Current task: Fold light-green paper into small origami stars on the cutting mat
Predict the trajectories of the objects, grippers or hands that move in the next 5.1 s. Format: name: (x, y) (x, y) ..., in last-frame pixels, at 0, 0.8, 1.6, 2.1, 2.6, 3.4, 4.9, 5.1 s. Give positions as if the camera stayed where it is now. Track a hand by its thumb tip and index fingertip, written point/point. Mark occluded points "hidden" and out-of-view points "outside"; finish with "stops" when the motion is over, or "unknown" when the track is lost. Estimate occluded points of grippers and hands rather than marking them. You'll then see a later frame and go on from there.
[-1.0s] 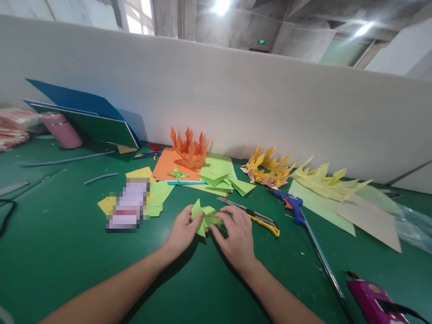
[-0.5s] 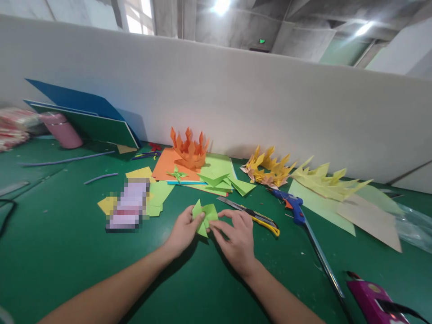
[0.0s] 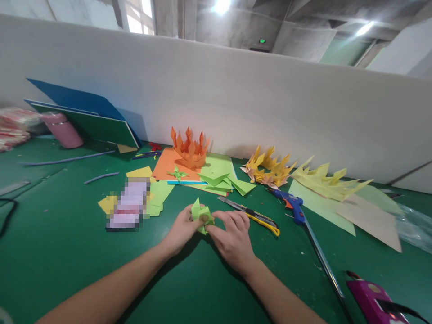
right hand: (210, 226)/(207, 230) (211, 225)/(208, 227) (211, 225)/(208, 228) (209, 229)/(207, 225) (206, 231)/(211, 230) (215, 220)/(213, 223) (214, 227)/(211, 222) (214, 226)/(209, 221)

